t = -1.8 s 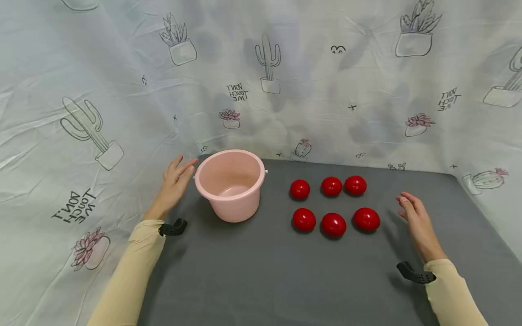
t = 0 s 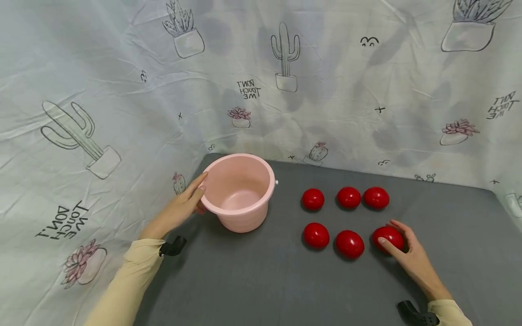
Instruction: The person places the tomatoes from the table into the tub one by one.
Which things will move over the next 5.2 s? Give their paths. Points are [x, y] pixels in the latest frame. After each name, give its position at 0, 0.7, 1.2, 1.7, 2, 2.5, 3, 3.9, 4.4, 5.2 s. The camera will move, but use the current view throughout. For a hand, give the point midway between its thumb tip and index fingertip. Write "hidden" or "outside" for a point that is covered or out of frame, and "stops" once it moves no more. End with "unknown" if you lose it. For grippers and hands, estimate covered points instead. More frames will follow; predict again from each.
red tomato: [388, 239] [390, 239] [390, 238] [396, 232] [395, 214] [390, 171] [378, 135] [312, 94] [254, 92] [217, 117]
left hand: [202, 181] [202, 181] [204, 180] [205, 179] [205, 180] [205, 179] [205, 179] [203, 179] [205, 169] [205, 169]
right hand: [386, 230] [384, 231] [383, 231] [388, 224] [389, 206] [384, 162] [375, 122] [309, 85] [257, 86] [223, 118]

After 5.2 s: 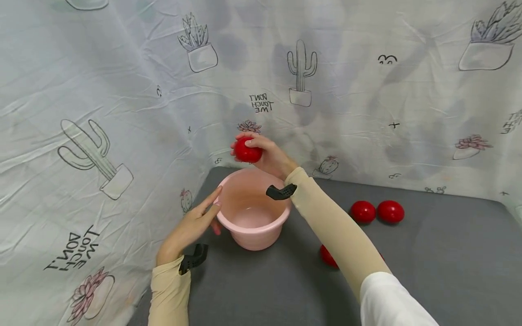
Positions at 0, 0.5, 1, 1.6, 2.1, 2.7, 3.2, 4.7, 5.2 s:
red tomato: [247, 149] [242, 165] [243, 184] [247, 195] [265, 223] stops
right hand: [237, 140] [229, 160] [228, 185] [235, 204] [229, 200] [229, 185] [294, 179] [367, 248] [359, 253]

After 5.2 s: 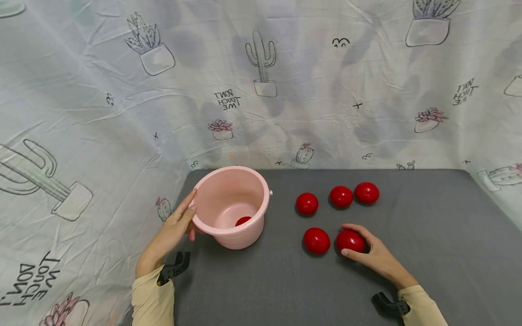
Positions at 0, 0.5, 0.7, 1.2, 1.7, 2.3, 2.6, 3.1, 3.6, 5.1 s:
red tomato: [351, 243] [352, 241] [352, 241] [356, 236] [365, 229] [345, 159] [318, 135] [258, 123] [223, 144] [217, 193]
right hand: [342, 238] [342, 238] [341, 238] [346, 231] [358, 219] [338, 148] [312, 121] [253, 110] [213, 136] [206, 200]

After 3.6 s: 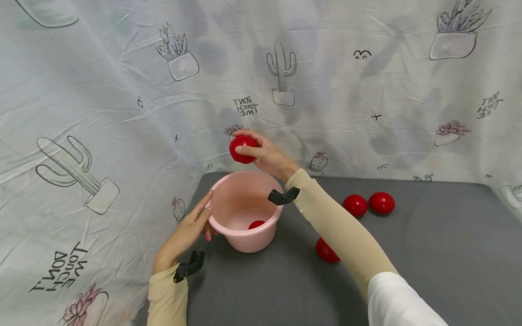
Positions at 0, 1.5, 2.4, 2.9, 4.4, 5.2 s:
red tomato: [244, 149] [235, 197] [251, 210] stops
right hand: [233, 141] [222, 203] [217, 191] [225, 166] [328, 234] [318, 246]

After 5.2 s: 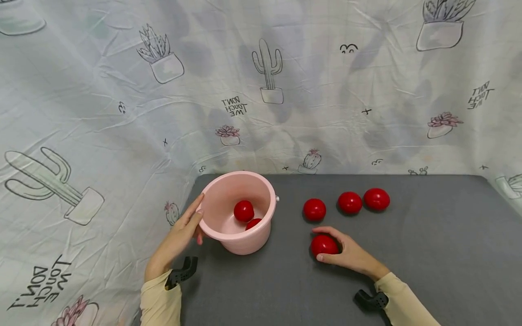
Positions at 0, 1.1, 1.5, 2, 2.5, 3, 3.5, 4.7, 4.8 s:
red tomato: [325, 248] [335, 236] [336, 235] [337, 236] [338, 223] [329, 189] [306, 161] [240, 141] [235, 141]
right hand: [314, 245] [327, 233] [329, 231] [330, 231] [331, 219] [321, 186] [296, 159] [227, 139] [221, 139]

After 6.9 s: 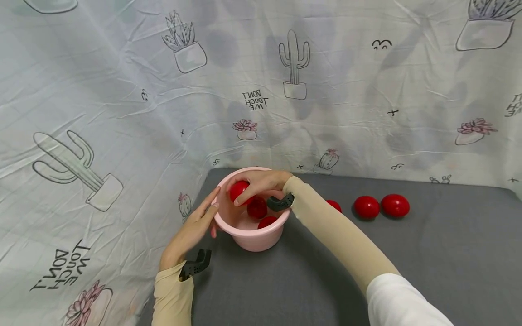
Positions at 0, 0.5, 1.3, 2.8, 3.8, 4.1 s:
red tomato: [240, 192] [246, 221] stops
right hand: [227, 201] [225, 194] [285, 133] [406, 183] [396, 193] [392, 195]

